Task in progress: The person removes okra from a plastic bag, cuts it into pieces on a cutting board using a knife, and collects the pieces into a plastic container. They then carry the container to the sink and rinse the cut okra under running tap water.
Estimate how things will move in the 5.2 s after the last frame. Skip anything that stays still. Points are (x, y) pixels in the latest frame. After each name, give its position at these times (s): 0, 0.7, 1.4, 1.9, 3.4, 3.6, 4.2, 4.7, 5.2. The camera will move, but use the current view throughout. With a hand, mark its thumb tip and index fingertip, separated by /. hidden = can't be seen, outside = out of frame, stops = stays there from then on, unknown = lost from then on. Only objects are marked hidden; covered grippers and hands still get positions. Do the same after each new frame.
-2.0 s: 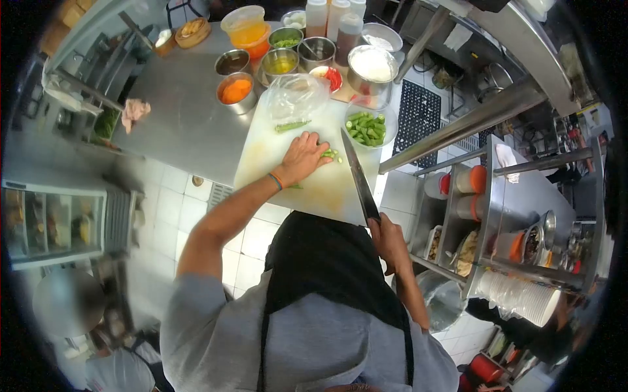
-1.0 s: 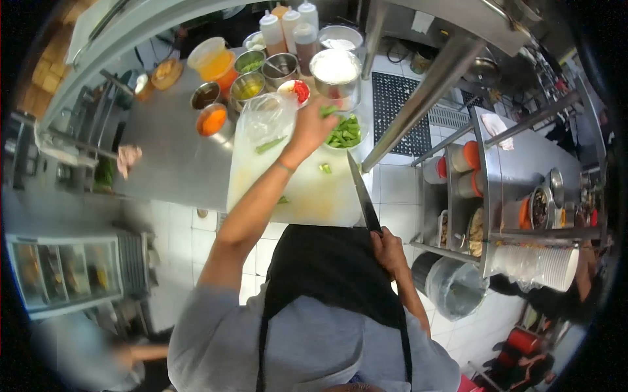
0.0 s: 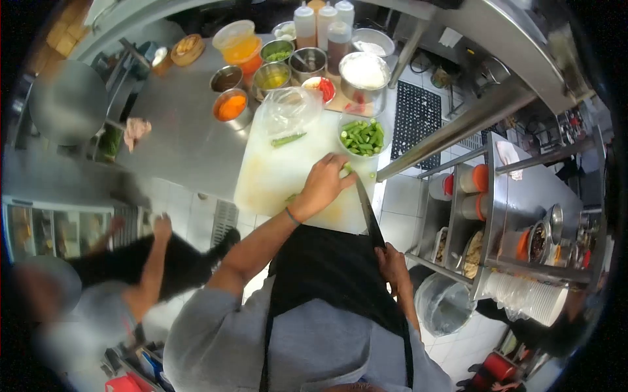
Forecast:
large knife with orange handle: (372, 223) (370, 219) (366, 214) (351, 194) (303, 151) (303, 151) (303, 151) (303, 151) (315, 162)
clear plastic bag: (290, 113) (283, 114) (273, 148) (268, 158) (289, 196) (288, 194) (294, 191) (254, 131) (251, 130)
whole okra pod: (289, 139) (289, 139) (280, 144) (274, 148) hidden (276, 175) (287, 167) (318, 166) (296, 183)
left hand: (353, 176)/(346, 161) (294, 111)/(297, 100) (275, 151)/(276, 148) (272, 152)/(272, 143) (277, 195)/(273, 193) (278, 204)/(278, 201) (285, 196)/(280, 187) (259, 168)/(252, 149) (298, 187)/(299, 177)
right hand: (377, 249)/(382, 251) (377, 244)/(380, 248) (376, 239)/(380, 242) (367, 222)/(374, 223) (304, 187)/(292, 183) (295, 180)/(292, 178) (295, 174)/(295, 166) (329, 176)/(326, 171) (336, 196)/(337, 176)

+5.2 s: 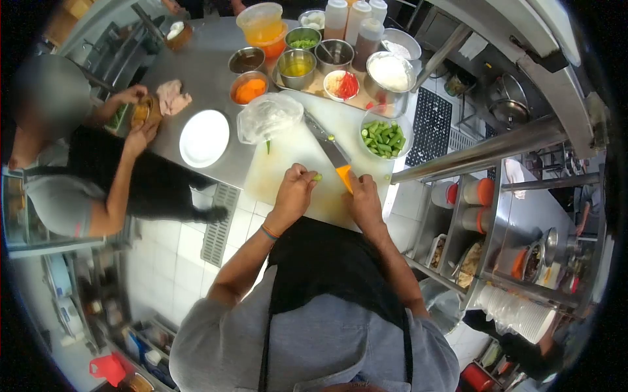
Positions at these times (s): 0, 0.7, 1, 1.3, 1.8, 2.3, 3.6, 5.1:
large knife with orange handle: (338, 159) (343, 196) (341, 195) (346, 192) (329, 211) (343, 222) (377, 216) (358, 211)
clear plastic bag: (269, 117) (269, 117) (269, 117) (269, 117) (269, 117) (269, 117) (269, 117) (329, 120)
left hand: (313, 181)/(316, 171) (318, 176)/(318, 170) (317, 174)/(318, 170) (316, 182)/(318, 172) (289, 188)/(287, 184) (282, 184)/(280, 178) (318, 179)/(320, 171) (327, 143)/(320, 113)
right hand: (350, 195)/(354, 175) (364, 235)/(369, 217) (358, 228)/(362, 213) (356, 221)/(360, 206) (354, 238)/(355, 224) (373, 251)/(374, 236) (389, 252)/(393, 239) (369, 248)/(375, 232)

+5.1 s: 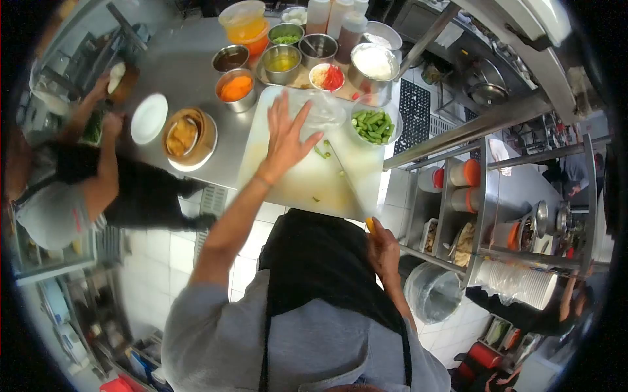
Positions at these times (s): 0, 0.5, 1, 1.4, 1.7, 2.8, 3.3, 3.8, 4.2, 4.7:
large knife with orange handle: (356, 198) (371, 217) (352, 208) (331, 204) (307, 196) (353, 188) (353, 188) (315, 164) (283, 151) (264, 146)
clear plastic bag: (320, 111) (306, 166) (313, 157) (320, 165) (296, 162) hidden hidden hidden hidden hidden
clear plastic container of cut okra: (374, 125) (374, 125) (374, 125) (374, 125) (374, 125) (374, 125) (374, 125) (374, 125) (374, 125) (349, 161)
left hand: (320, 134)/(312, 104) (317, 221)/(330, 179) (322, 182)/(323, 141) (346, 171)/(341, 156) (298, 158)/(290, 144) (369, 261)/(375, 244) (361, 300)/(363, 293) (336, 188)/(327, 182) (318, 160)/(306, 158) (310, 172)/(306, 172)
right hand: (370, 235)/(374, 218) (374, 252)/(383, 241) (359, 242)/(356, 232) (335, 234)/(336, 224) (317, 234)/(323, 216) (376, 245)/(359, 242) (474, 364)/(475, 366) (380, 258)/(385, 246) (400, 244)/(403, 237) (388, 217)/(387, 210)

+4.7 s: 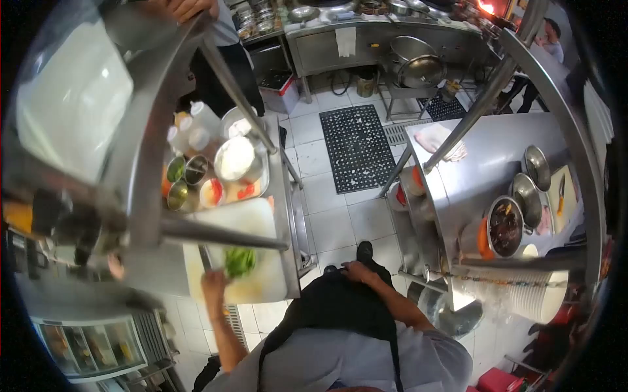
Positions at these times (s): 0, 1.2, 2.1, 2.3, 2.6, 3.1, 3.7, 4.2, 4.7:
clear plastic container of cut okra: (240, 261) (387, 173) (398, 242) (409, 277) (419, 312) (420, 323) (430, 338) (411, 350) outside
left hand: (224, 275)/(223, 276) (349, 125)/(344, 128) (392, 232)/(400, 226) (406, 267)/(415, 261) (422, 302)/(428, 303) (429, 315)/(431, 321) (441, 336)/(439, 337) (420, 349)/(419, 354) outside
right hand: (341, 271)/(342, 263) (396, 181)/(399, 167) (420, 238)/(406, 238) (420, 288)/(414, 286) (414, 353)/(405, 349) (339, 327)/(334, 324) (310, 329)/(310, 325) (315, 339)/(315, 332) (294, 370)/(293, 366)

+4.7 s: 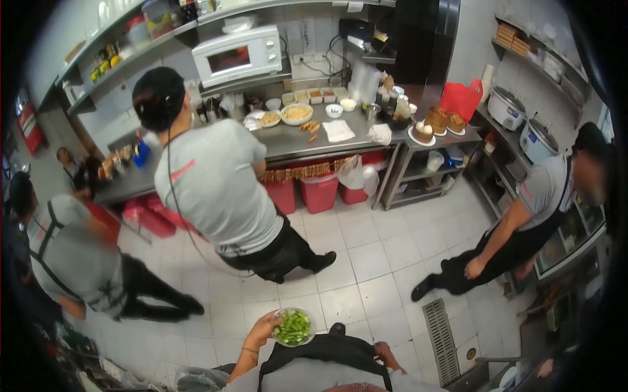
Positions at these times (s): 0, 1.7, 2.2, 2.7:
clear plastic container of cut okra: (292, 327) (443, 185) (432, 166) (430, 164)
left hand: (281, 320)/(283, 314) outside outside outside
right hand: (368, 347)/(369, 348) (449, 181)/(446, 182) (439, 166)/(436, 169) (437, 164)/(433, 167)

